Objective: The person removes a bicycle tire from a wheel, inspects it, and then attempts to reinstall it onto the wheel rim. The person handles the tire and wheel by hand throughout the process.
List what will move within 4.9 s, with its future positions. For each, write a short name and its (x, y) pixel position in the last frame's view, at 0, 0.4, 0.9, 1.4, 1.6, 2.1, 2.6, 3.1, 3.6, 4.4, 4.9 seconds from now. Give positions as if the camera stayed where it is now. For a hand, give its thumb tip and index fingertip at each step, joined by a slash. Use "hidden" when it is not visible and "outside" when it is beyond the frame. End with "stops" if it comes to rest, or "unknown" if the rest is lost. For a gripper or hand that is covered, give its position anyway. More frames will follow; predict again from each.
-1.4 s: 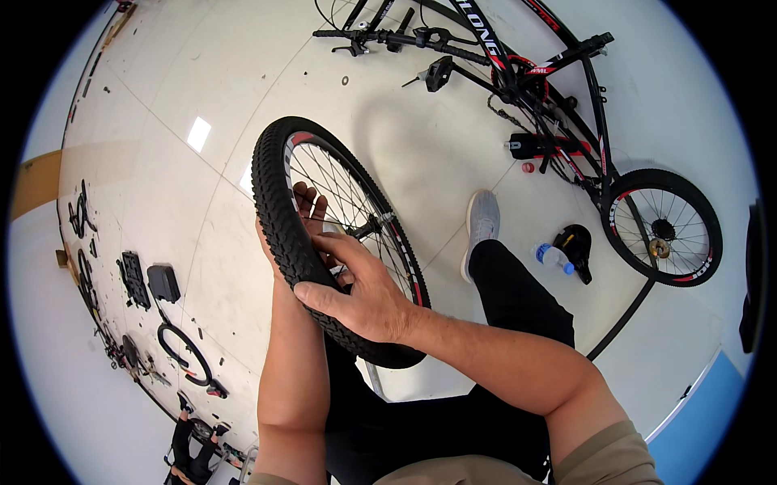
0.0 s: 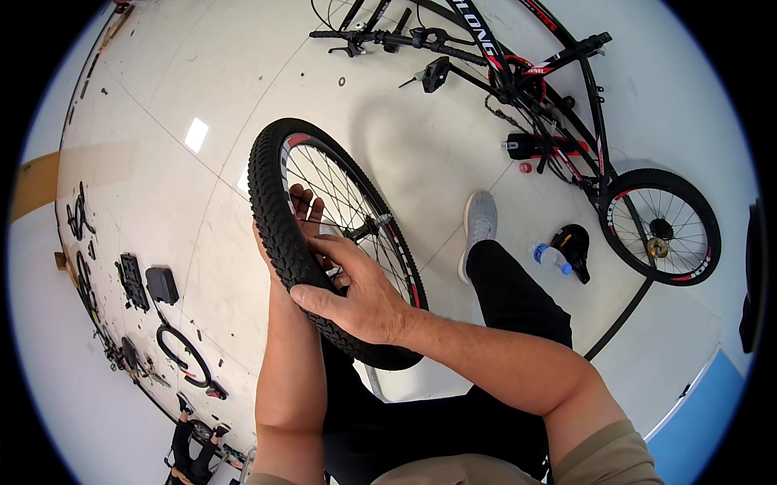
left hand: (265, 202)/(282, 191) (265, 202)/(282, 193) (266, 194)/(282, 186) (264, 200)/(284, 190) (262, 206)/(284, 193) (264, 197)/(284, 188) (269, 184)/(284, 179) (269, 203)/(287, 193) (275, 197)/(289, 192) (271, 206)/(289, 185) (276, 194)/(291, 179)
right hand: (298, 295)/(305, 243) (299, 297)/(304, 243) (292, 284)/(299, 230) (297, 293)/(305, 236) (299, 300)/(308, 247) (296, 290)/(301, 234) (290, 273)/(300, 219) (302, 302)/(307, 244) (300, 293)/(307, 235) (301, 307)/(307, 246) (291, 304)/(304, 232)

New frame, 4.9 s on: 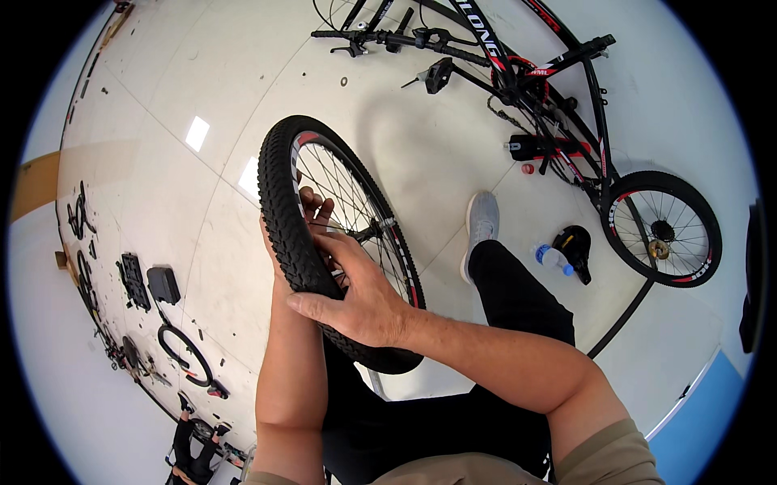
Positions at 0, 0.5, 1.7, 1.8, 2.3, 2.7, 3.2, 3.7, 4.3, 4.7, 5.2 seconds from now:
bicycle front wheel with black knobby tire: (346, 239) (347, 237) (343, 232) (343, 231) (348, 247) (347, 244) (347, 240) (346, 249) (331, 182) (329, 189) (327, 197)
left hand: (279, 195)/(294, 180) (280, 195)/(295, 179) (281, 191)/(295, 179) (282, 190)/(295, 179) (286, 209)/(297, 190) (282, 201)/(296, 188) (282, 197)/(296, 188) (268, 193)/(309, 198) (248, 191)/(334, 184) (248, 185)/(292, 178) (258, 191)/(293, 155)
right hand: (295, 306)/(308, 233) (296, 304)/(311, 235) (293, 294)/(307, 229) (293, 293)/(309, 229) (303, 321)/(314, 247) (301, 312)/(311, 243) (299, 308)/(312, 238) (303, 319)/(310, 250) (318, 304)/(332, 244) (328, 308)/(334, 271) (337, 318)/(352, 297)

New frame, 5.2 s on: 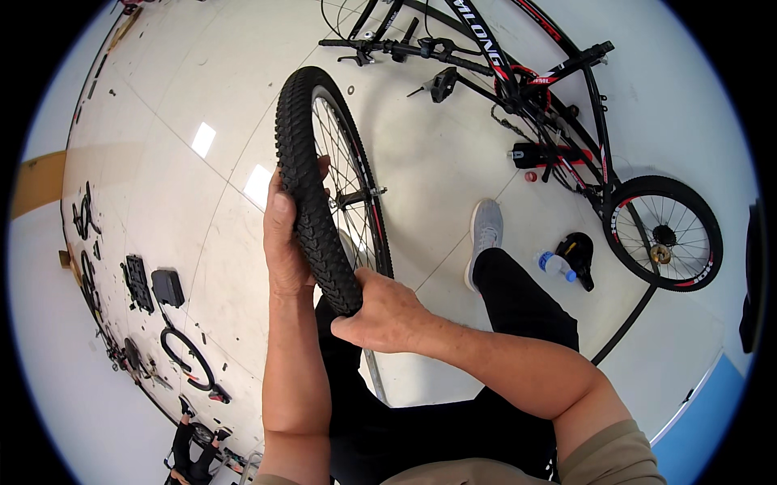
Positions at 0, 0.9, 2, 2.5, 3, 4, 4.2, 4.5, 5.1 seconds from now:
bicycle front wheel with black knobby tire: (336, 200) (333, 212) (335, 234) (340, 247) (327, 205) (407, 169) (408, 175) (403, 177) (416, 185)
left hand: (271, 191)/(304, 159) (244, 190)/(307, 184) (230, 201)/(277, 188) (237, 193)/(287, 177) (229, 208)/(282, 160) (485, 263)/(451, 222) (495, 265)/(459, 225) (479, 241)/(449, 215) (447, 214)/(422, 186)
right hand: (344, 319)/(358, 299) (351, 340)/(372, 318) (333, 336)/(345, 317) (373, 364)/(384, 331) (388, 345)/(399, 305) (473, 124)/(423, 141) (482, 118)/(432, 136) (489, 114)/(426, 140) (462, 152)/(450, 159)

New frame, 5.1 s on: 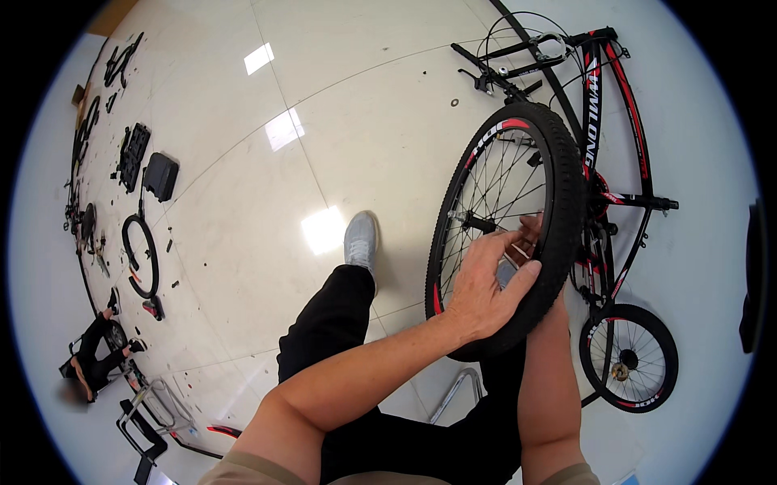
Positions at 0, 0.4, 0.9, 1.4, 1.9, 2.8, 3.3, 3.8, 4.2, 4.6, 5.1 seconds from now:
bicycle front wheel with black knobby tire: (499, 227) (500, 231) (505, 248) (490, 267) (487, 268) (483, 269) (477, 277) (491, 248) (497, 216) (493, 218) (491, 238)
left hand: (531, 270)/(514, 234) (530, 271)/(520, 267) (533, 267)/(519, 237) (511, 243)/(506, 249) (510, 248)/(491, 241) (513, 237)/(516, 243) (505, 222)/(511, 259) (535, 284)/(530, 250) (533, 287)/(524, 265) (528, 286)/(512, 268) (505, 246)/(497, 239)
right hand: (544, 222)/(525, 219) (534, 220)/(520, 216) (526, 245)/(518, 238) (528, 236)/(513, 234) (510, 248)/(504, 239) (507, 253)/(498, 242) (505, 254)/(493, 246) (533, 244)/(514, 227) (534, 235)/(521, 222) (531, 231)/(518, 223) (518, 241)/(508, 237)

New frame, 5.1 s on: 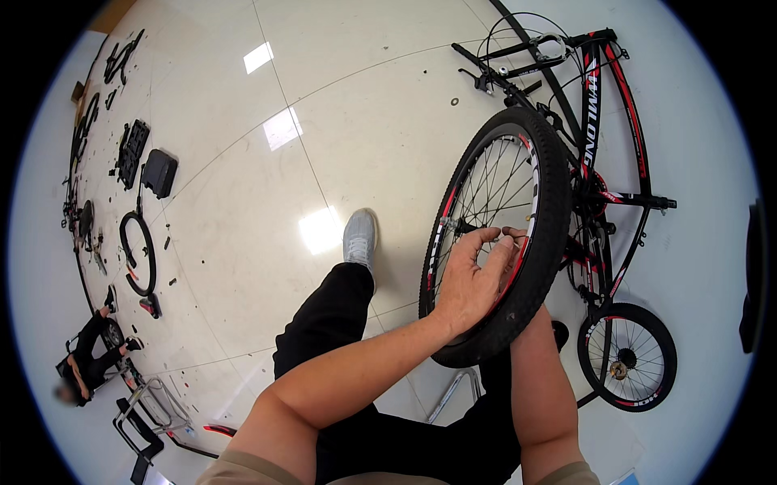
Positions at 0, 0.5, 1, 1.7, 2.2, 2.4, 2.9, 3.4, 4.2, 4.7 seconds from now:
bicycle front wheel with black knobby tire: (489, 234) (481, 244) (479, 250) (462, 284) (504, 200) (504, 182) (495, 191) (497, 215) (492, 236) (496, 235)
left hand: (504, 242)/(496, 235) (497, 233)/(494, 230) (496, 232)/(493, 233) (485, 216)/(504, 237) (520, 284)/(511, 252) (524, 286)/(506, 252) (519, 269)/(483, 239) (523, 268)/(510, 248) (528, 296)/(516, 246) (523, 299)/(514, 244)
right hand: (516, 238)/(506, 234) (505, 238)/(487, 236) (512, 238)/(495, 232) (513, 232)/(492, 233) (569, 230)/(503, 225) (547, 232)/(500, 227) (516, 233)/(499, 237) (517, 236)/(502, 236) (497, 247)/(482, 236) (490, 249)/(481, 246)

